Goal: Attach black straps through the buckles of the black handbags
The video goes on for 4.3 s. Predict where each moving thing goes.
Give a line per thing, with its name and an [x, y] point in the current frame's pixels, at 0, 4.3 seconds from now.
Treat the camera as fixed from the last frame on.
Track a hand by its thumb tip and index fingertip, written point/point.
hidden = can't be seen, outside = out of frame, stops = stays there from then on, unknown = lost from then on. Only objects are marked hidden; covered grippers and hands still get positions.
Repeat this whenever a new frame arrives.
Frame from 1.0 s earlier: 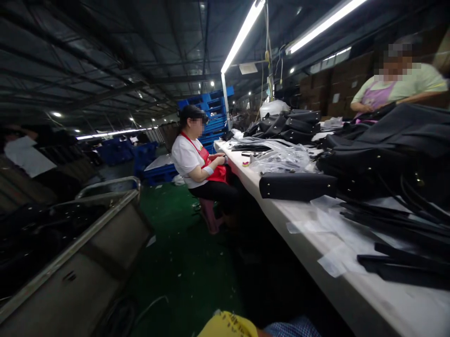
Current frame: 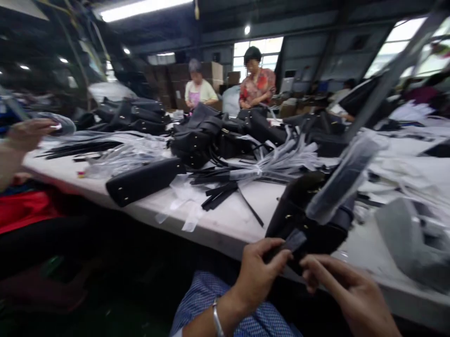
black handbag with plastic-wrapped strap: [308, 217] outside
left hand: [292, 248]/[292, 244] [294, 197]/[292, 196]
right hand: [314, 265]/[309, 266] outside

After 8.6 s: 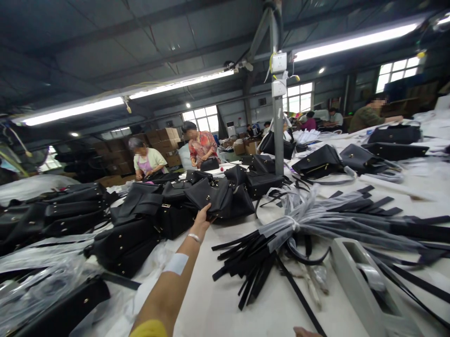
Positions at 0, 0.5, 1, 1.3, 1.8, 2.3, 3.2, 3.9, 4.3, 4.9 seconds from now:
black handbag with gold clasp: [211, 197] [215, 287] outside outside outside outside [267, 266] stops
left hand: [209, 202]/[210, 202] [220, 319]/[210, 292] outside outside outside outside [293, 230]/[290, 221] [287, 227]/[287, 220] [288, 226]/[287, 218] [284, 222]/[286, 219]

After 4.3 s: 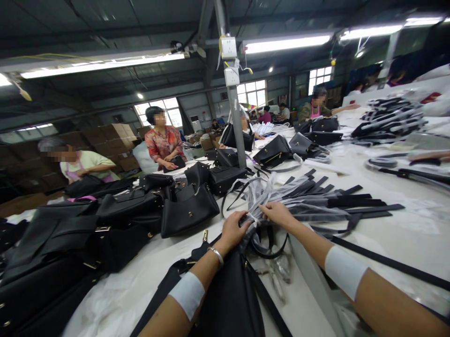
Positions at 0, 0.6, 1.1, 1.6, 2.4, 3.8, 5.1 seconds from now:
tied bundle of plastic-sleeved black straps: [256, 214] [254, 215] [255, 215] [256, 214] [259, 212] [257, 213] [262, 207]
left hand: [251, 222]/[249, 214] [247, 219]/[249, 214] [251, 219]/[253, 214] [254, 218]/[255, 218] [254, 219]/[257, 219] [253, 223]/[255, 219] [230, 313]/[239, 310]
right hand: [258, 211]/[260, 210] [253, 221]/[253, 218] [253, 219]/[254, 218] [254, 220]/[257, 221] [257, 225]/[257, 219] [257, 217]/[258, 214] [256, 221]/[243, 234]

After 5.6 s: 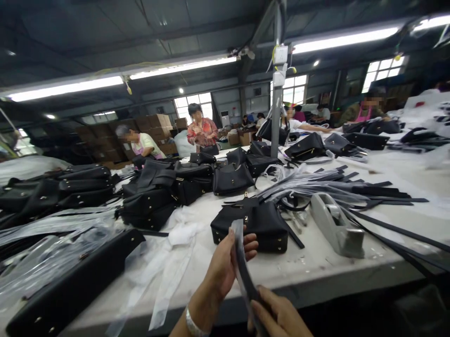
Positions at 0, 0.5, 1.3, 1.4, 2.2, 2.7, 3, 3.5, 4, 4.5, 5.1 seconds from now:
black strap in clear plastic sleeve: [244, 271] [238, 299] [263, 319] [264, 320] outside outside outside outside [261, 310] [231, 300] [233, 302]
left hand: [233, 228]/[245, 229] [244, 281]/[250, 278] outside outside/[251, 328] outside outside outside outside [262, 332]/[271, 336] [199, 257]/[203, 256] [199, 271]/[198, 262]

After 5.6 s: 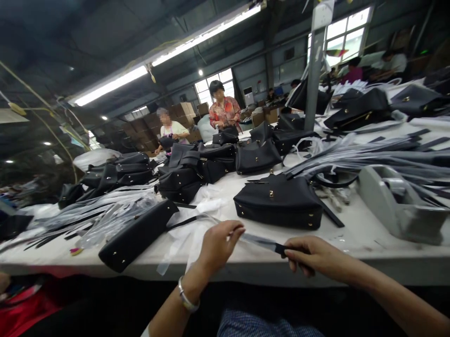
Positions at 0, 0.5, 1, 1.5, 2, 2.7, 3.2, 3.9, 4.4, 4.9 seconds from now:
black handbag with gold clasp: [278, 201] [278, 201] [278, 201] [278, 201] [278, 201] [278, 201] [277, 205] [278, 213] [276, 218] [283, 218]
black strap in clear plastic sleeve: [246, 238] [261, 238] [259, 236] [250, 222] [260, 231] [263, 230] [259, 221] [258, 197] [269, 193] [286, 196]
left hand: [243, 228]/[244, 232] [262, 235]/[255, 243] [263, 228]/[255, 240] [260, 224]/[272, 223] [263, 237]/[267, 229] [276, 241]/[277, 234] [279, 232]/[281, 226] [264, 202]/[266, 197] [279, 188]/[276, 199] [307, 188]/[293, 200]
right hand: [281, 252]/[288, 264] [324, 262]/[325, 274] [324, 260]/[328, 273] [299, 233]/[293, 231] [306, 243]/[302, 233] [297, 234]/[292, 229] [305, 176]/[309, 178] [296, 190]/[295, 177] [317, 202]/[312, 184] [324, 195]/[313, 189]

